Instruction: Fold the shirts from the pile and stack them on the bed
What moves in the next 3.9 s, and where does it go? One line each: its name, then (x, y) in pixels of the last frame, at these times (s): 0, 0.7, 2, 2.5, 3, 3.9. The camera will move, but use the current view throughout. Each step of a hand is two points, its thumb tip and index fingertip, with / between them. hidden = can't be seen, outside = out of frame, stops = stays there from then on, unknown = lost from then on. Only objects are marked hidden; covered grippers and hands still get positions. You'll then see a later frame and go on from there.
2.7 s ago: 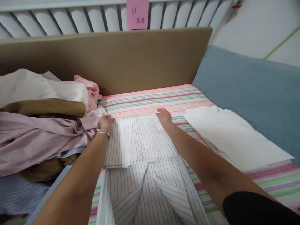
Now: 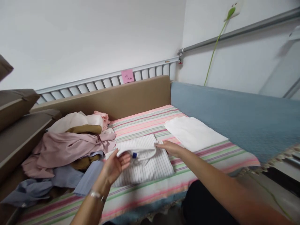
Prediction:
white pinstriped shirt: (138, 162) (141, 160) (156, 143) (189, 131) (190, 135) (197, 133)
left hand: (120, 149)/(126, 152) (124, 163)/(120, 156) (138, 128)/(135, 129) (177, 114)/(175, 115) (178, 115)/(176, 115) (205, 138)/(200, 129)
right hand: (156, 146)/(154, 148) (158, 147)/(156, 147) (171, 138)/(169, 135) (205, 135)/(205, 135) (204, 138)/(205, 138) unknown

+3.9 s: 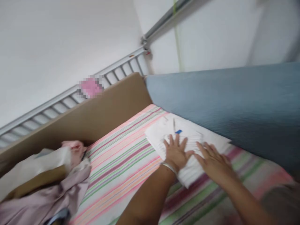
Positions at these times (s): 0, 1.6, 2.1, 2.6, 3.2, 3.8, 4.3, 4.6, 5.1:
pink striped shirt: (45, 203) (45, 203) (39, 217) outside outside outside outside outside outside
left hand: (197, 155)/(188, 139) outside outside/(42, 215) outside outside outside outside outside outside

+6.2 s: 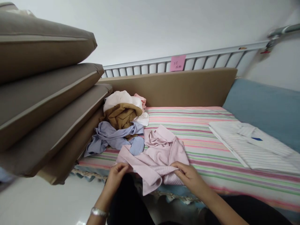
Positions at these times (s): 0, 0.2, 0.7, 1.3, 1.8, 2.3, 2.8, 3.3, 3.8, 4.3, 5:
pink striped shirt: (156, 159) (157, 159) (164, 142) (201, 164) (179, 145) (172, 153) (173, 153) (171, 149) (171, 152) (173, 153) (175, 159)
left hand: (130, 168)/(132, 166) (124, 162)/(129, 155) (124, 122)/(124, 120) (120, 124)/(120, 120) (157, 97)/(154, 95) unknown
right hand: (173, 169)/(168, 170) (176, 168)/(171, 168) (205, 132)/(199, 132) outside/(292, 177) (217, 101)/(215, 104) (214, 167)/(210, 166) (219, 160)/(217, 164) (253, 146)/(250, 147) (200, 180)/(206, 180) (219, 181)/(223, 189) (228, 204)/(234, 208)

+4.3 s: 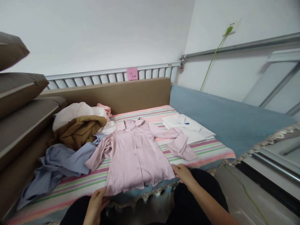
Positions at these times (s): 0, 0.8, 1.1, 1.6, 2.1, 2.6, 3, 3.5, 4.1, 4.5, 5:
pink striped shirt: (137, 155) (140, 159) (139, 162) (139, 158) (141, 157) (139, 156) (141, 157) (141, 157) (140, 157) (139, 153) (139, 143)
left hand: (106, 186)/(106, 188) (112, 197)/(109, 193) (112, 199)/(110, 196) unknown
right hand: (171, 164)/(174, 169) (179, 179)/(181, 181) (185, 180)/(185, 183) (162, 148)/(162, 149) (167, 147)/(167, 149) (150, 150)/(149, 144) (159, 149)/(160, 143) (158, 148)/(159, 143) unknown

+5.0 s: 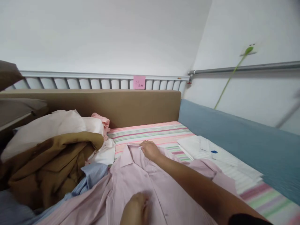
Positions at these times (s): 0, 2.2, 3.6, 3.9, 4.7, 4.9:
pink striped shirt: (155, 187) (148, 189) (157, 200) (159, 206) (174, 194) (178, 190)
left hand: (145, 207)/(149, 202) (141, 216)/(148, 209) (144, 214)/(149, 210) (148, 212)/(150, 205) (152, 157)/(151, 154) (162, 154)/(159, 152)

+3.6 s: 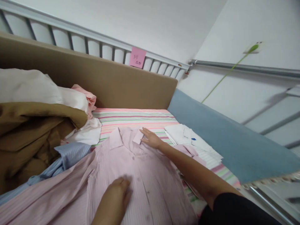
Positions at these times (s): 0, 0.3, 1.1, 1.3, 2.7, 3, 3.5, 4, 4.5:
pink striped shirt: (141, 178) (142, 184) (157, 174) (162, 171) (157, 198) (152, 191) (152, 179) (152, 179) (159, 191)
left hand: (128, 192)/(132, 188) (132, 190)/(135, 184) (141, 140)/(140, 138) (150, 138)/(148, 137) (153, 193)/(149, 175) (155, 153)/(146, 143) (156, 146)/(147, 137) (156, 143)/(149, 135) outside/(163, 216)
right hand: (142, 142)/(140, 132) (173, 166)/(167, 158) (178, 163)/(174, 164) (180, 162)/(175, 163) (194, 172)/(185, 171) (191, 171)/(183, 171) (185, 170)/(178, 170) (187, 171)/(180, 170) (215, 168)/(206, 167)

